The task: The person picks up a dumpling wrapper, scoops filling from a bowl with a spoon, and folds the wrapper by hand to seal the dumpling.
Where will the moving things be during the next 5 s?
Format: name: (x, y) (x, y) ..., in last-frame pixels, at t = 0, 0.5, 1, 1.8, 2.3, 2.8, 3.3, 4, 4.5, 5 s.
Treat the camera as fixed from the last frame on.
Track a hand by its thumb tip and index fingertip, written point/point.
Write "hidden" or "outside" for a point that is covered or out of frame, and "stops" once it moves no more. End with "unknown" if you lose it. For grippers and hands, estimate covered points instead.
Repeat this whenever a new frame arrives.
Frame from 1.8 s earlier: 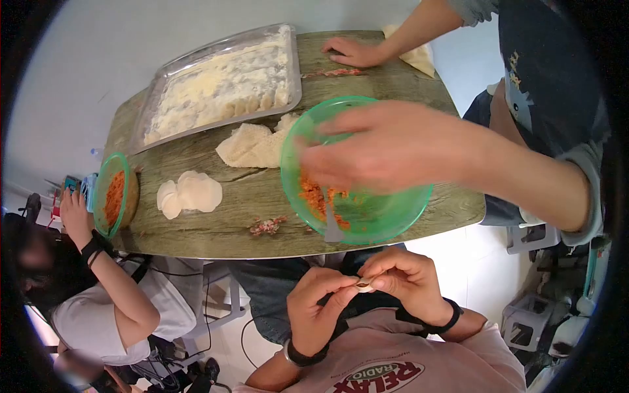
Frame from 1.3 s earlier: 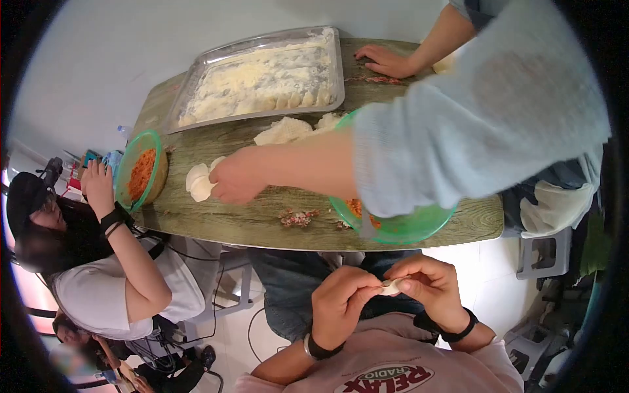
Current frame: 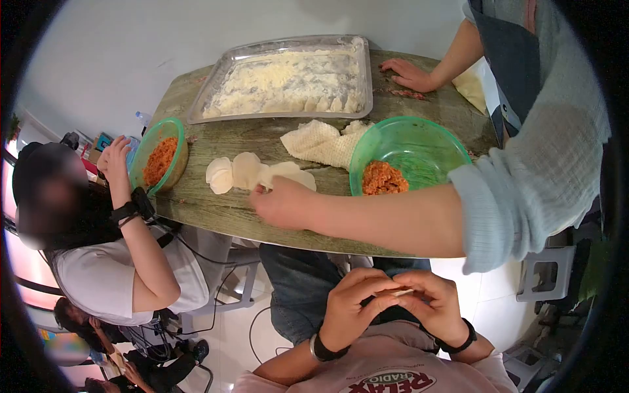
folded white dumpling: (399, 293) (393, 293) (388, 302) (368, 287) (390, 300) (393, 306) (388, 309) (391, 299) (405, 300) (394, 295)
left hand: (397, 296)/(394, 286) (394, 319)/(390, 266) (379, 286)/(400, 268) (342, 271)/(381, 268) (369, 279)/(401, 279) (379, 285)/(406, 286) (377, 286)/(404, 291) (398, 301)/(399, 285) (412, 318)/(407, 283) (392, 304)/(393, 285)
right hand: (398, 299)/(399, 278) (409, 291)/(406, 278) (393, 297)/(383, 291) (405, 284)/(400, 266) (396, 281)/(374, 282) (394, 287)/(374, 289) (389, 287)/(374, 288) (419, 274)/(372, 264) (430, 267)/(394, 265) (421, 279)/(391, 268)

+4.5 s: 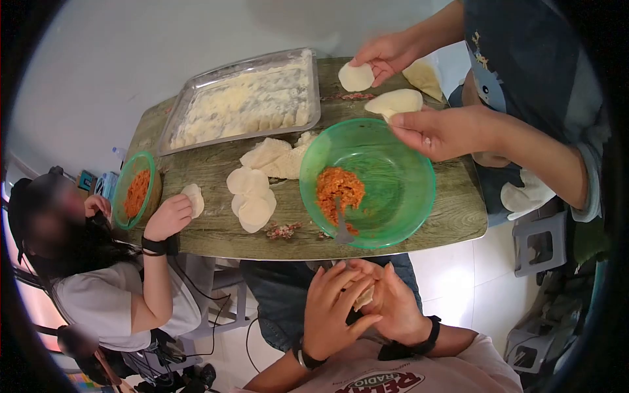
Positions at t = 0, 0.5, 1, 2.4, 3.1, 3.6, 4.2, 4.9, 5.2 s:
folded white dumpling: (364, 298) (353, 294) (276, 213) hidden (237, 128) stops
round dumpling wrapper: hidden hidden hidden hidden (247, 183) (250, 190) (225, 193) (272, 237) (300, 260)
torn dumpling wrapper: hidden hidden hidden hidden hidden hidden (223, 195) (269, 238) (302, 263)
left hand: (380, 315)/(367, 281) (358, 304)/(354, 285) (273, 222)/(273, 201) (240, 130)/(236, 125) (251, 192)/(239, 175) (257, 199)/(249, 188) (209, 194)/(218, 192) (269, 244)/(256, 224) (308, 276)/(303, 259)
right hand: (389, 263)/(353, 265) (380, 276)/(350, 268) (417, 273)/(405, 273) (435, 210)/(436, 199) (437, 209)/(439, 202) (437, 211)/(439, 204) (436, 211)/(437, 207) (337, 278)/(331, 257) (311, 274)/(301, 256)

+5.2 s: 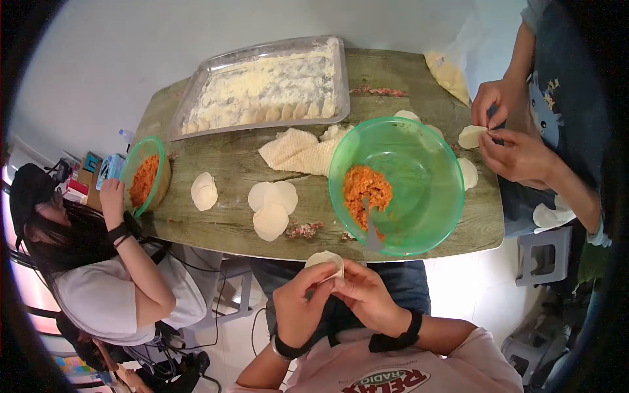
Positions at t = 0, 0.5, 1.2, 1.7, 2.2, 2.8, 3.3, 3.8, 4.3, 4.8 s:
round dumpling wrapper: (324, 264) (334, 268) (311, 239) (311, 215) stops
torn dumpling wrapper: (327, 268) (337, 279) (270, 267) (306, 287) (298, 292) (332, 277) (338, 283) (340, 282) (347, 284) (368, 286)
left hand: (333, 282)/(329, 264) (327, 293)/(318, 276) (250, 271)/(250, 252) (281, 286)/(290, 274) (294, 291)/(296, 286) (323, 299)/(315, 288) (318, 299)/(304, 276) (320, 297)/(313, 290) (324, 308)/(324, 302) (340, 314)/(339, 306)
right hand: (336, 280)/(325, 259) (356, 261)/(337, 258) (340, 230)/(314, 225) (321, 265)/(308, 258) (323, 275)/(316, 255) (346, 264)/(313, 261) (356, 269)/(317, 259) (339, 278)/(322, 268) (345, 271)/(328, 271) (367, 273)/(346, 271)

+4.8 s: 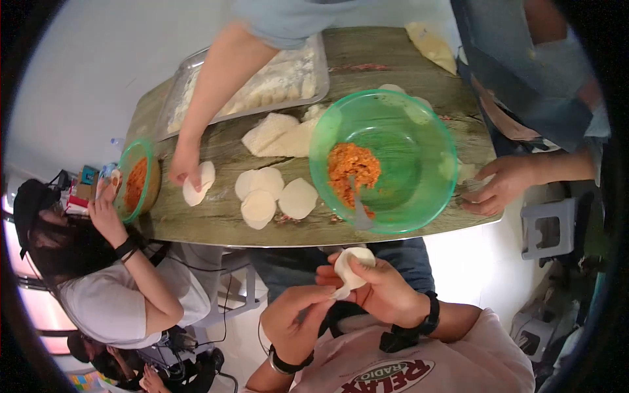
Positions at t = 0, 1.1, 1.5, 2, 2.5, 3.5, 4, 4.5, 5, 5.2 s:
round dumpling wrapper: (298, 198) (298, 198) (298, 198) (301, 199) (300, 223) (330, 261) (333, 259) (333, 260) (334, 257) (338, 257)
torn dumpling wrapper: (354, 268) (439, 192) (461, 167) stops
metal spoon: (358, 204) (358, 204) (358, 204) (358, 204) (356, 199) (402, 168) (397, 179) (391, 190) (402, 179) (399, 186)
left hand: (330, 299)/(326, 291) (346, 284)/(345, 275) (274, 221)/(268, 208) (297, 207)/(292, 185) (293, 218)/(290, 205) (321, 258)/(332, 245) (327, 259)/(333, 242) (327, 261)/(333, 242) (317, 255)/(333, 238) (322, 256)/(337, 238)
right hand: (357, 255)/(335, 254) (459, 173)/(453, 156) (467, 196)/(467, 179) (449, 226)/(450, 213) (370, 238)/(361, 220) (425, 175)/(422, 169) (423, 186)/(421, 180) (416, 173)/(409, 182) (440, 153)/(427, 162) (425, 168)/(415, 176)

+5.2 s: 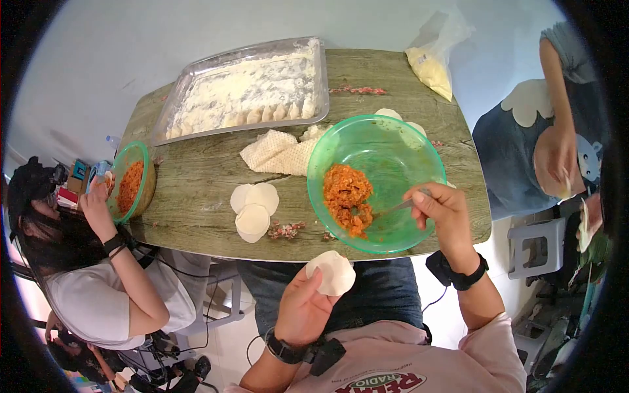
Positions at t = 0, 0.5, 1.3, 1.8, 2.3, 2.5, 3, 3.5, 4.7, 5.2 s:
metal spoon: (391, 208) (392, 204) (400, 211) (409, 199) (369, 280) (374, 284) (387, 226) (387, 227) (378, 286) (373, 283)
right hand: (418, 192)/(408, 199) (415, 186)/(406, 194) (429, 188)/(422, 196) (448, 183)/(437, 187) (407, 307)/(399, 300) (410, 312)/(403, 304) (405, 231)/(400, 223) (404, 230)/(398, 225) (420, 304)/(415, 297) (408, 305)/(406, 294)

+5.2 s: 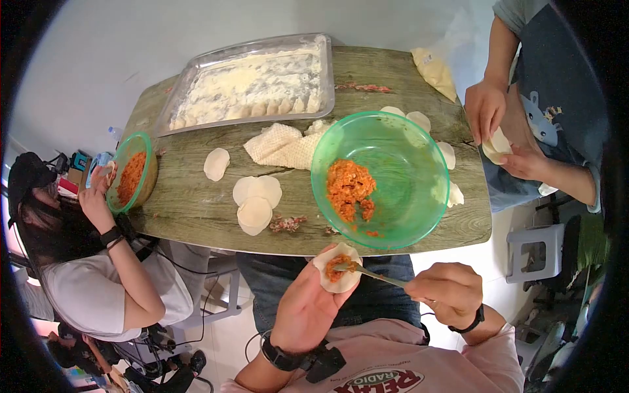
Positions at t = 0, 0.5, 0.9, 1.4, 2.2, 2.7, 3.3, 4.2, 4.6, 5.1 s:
round dumpling wrapper: (338, 266) (339, 269) (341, 266) (343, 262) (354, 272) (350, 280) (351, 287) (357, 286) (358, 286) (362, 283)
metal spoon: (376, 276) (399, 225) (411, 224) (399, 221) (380, 193) stops
right hand: (410, 300)/(409, 288) (421, 230)/(418, 226) (445, 214)/(437, 217) (428, 232)/(428, 223) (379, 295)/(375, 281) (372, 293)/(380, 273) (372, 287)/(369, 273) (379, 284)/(384, 279) (380, 281)/(378, 268) (383, 285)/(381, 268)

